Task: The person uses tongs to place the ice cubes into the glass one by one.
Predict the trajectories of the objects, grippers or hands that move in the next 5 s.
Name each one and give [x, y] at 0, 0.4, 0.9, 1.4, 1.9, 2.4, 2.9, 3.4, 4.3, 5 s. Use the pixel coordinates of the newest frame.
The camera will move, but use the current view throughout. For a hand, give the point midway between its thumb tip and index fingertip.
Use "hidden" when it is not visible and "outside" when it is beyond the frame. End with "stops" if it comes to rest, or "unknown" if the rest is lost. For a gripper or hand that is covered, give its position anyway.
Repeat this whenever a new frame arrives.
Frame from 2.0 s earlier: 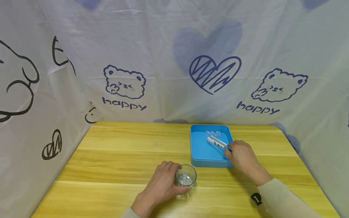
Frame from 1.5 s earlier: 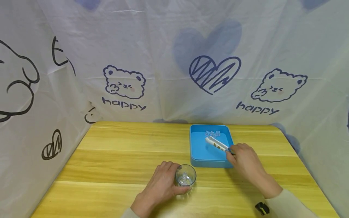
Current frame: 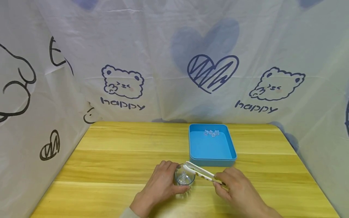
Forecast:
white tongs: [202, 173] [201, 177] [200, 177] [200, 177] [200, 177] [200, 177] [202, 172] [215, 144] [222, 135] [219, 137]
right hand: [210, 177] [209, 181] [209, 181] [208, 181] [208, 181] [208, 182] [210, 176] [221, 151] [228, 142] [224, 144]

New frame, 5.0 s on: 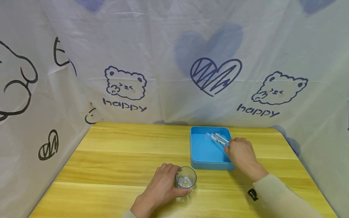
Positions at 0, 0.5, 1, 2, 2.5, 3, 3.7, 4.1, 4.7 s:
white tongs: [221, 140] [220, 141] [220, 141] [220, 146] [214, 153] [207, 168] [205, 177] [202, 178] [201, 180]
clear ice cube: [214, 137] [214, 137] [213, 136] [210, 140] [202, 144] [192, 158] [189, 168] [187, 171] [187, 172]
right hand: [226, 147] [225, 147] [225, 148] [226, 155] [221, 161] [215, 174] [213, 182] [211, 183] [210, 184]

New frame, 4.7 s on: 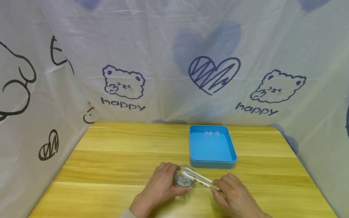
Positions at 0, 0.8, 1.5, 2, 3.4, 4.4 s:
white tongs: [200, 179] [201, 179] [204, 174] [213, 152] [222, 136] [221, 138]
right hand: [208, 183] [209, 183] [212, 179] [220, 160] [227, 143] [225, 145]

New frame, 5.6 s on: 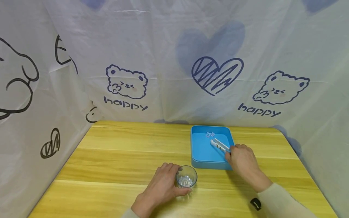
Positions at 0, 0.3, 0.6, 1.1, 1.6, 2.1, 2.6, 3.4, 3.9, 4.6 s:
white tongs: [221, 146] [221, 147] [220, 148] [217, 151] [208, 163] [204, 175] [204, 176] [204, 176] [206, 173] [212, 151]
clear ice cube: [213, 141] [213, 140] [210, 141] [206, 143] [193, 154] [188, 167] [188, 169] hidden hidden hidden
right hand: [227, 153] [227, 154] [227, 156] [223, 159] [217, 170] [212, 179] [212, 180] [212, 180] [213, 178] [219, 158]

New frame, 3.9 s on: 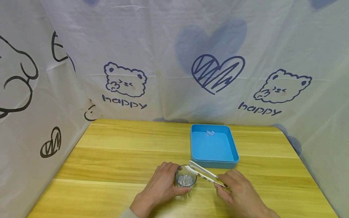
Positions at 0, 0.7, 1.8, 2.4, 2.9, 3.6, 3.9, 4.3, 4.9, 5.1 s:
white tongs: [206, 173] [212, 150] [221, 137] [219, 137] [220, 137] [221, 138] [221, 139] [220, 142] [220, 144] [220, 146]
clear ice cube: [212, 133] [212, 133] [212, 133] [212, 133] [213, 133] [214, 134] [214, 135] [212, 136] [210, 138] [210, 139]
right hand: [213, 178] [219, 157] [227, 144] [225, 143] [225, 143] [227, 146] [227, 146] [227, 148] [228, 153] [229, 154]

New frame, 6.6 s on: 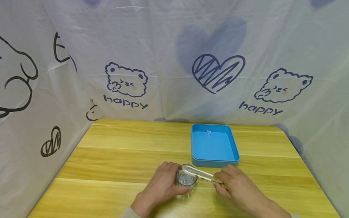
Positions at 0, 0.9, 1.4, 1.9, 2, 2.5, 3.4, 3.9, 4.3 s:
white tongs: [202, 174] [202, 175] [201, 172] [208, 157] [211, 149] [219, 133] [218, 136] [216, 138] [215, 138]
right hand: [210, 178] [210, 178] [211, 177] [216, 164] [219, 156] [226, 139] [224, 141] [222, 143] [222, 143]

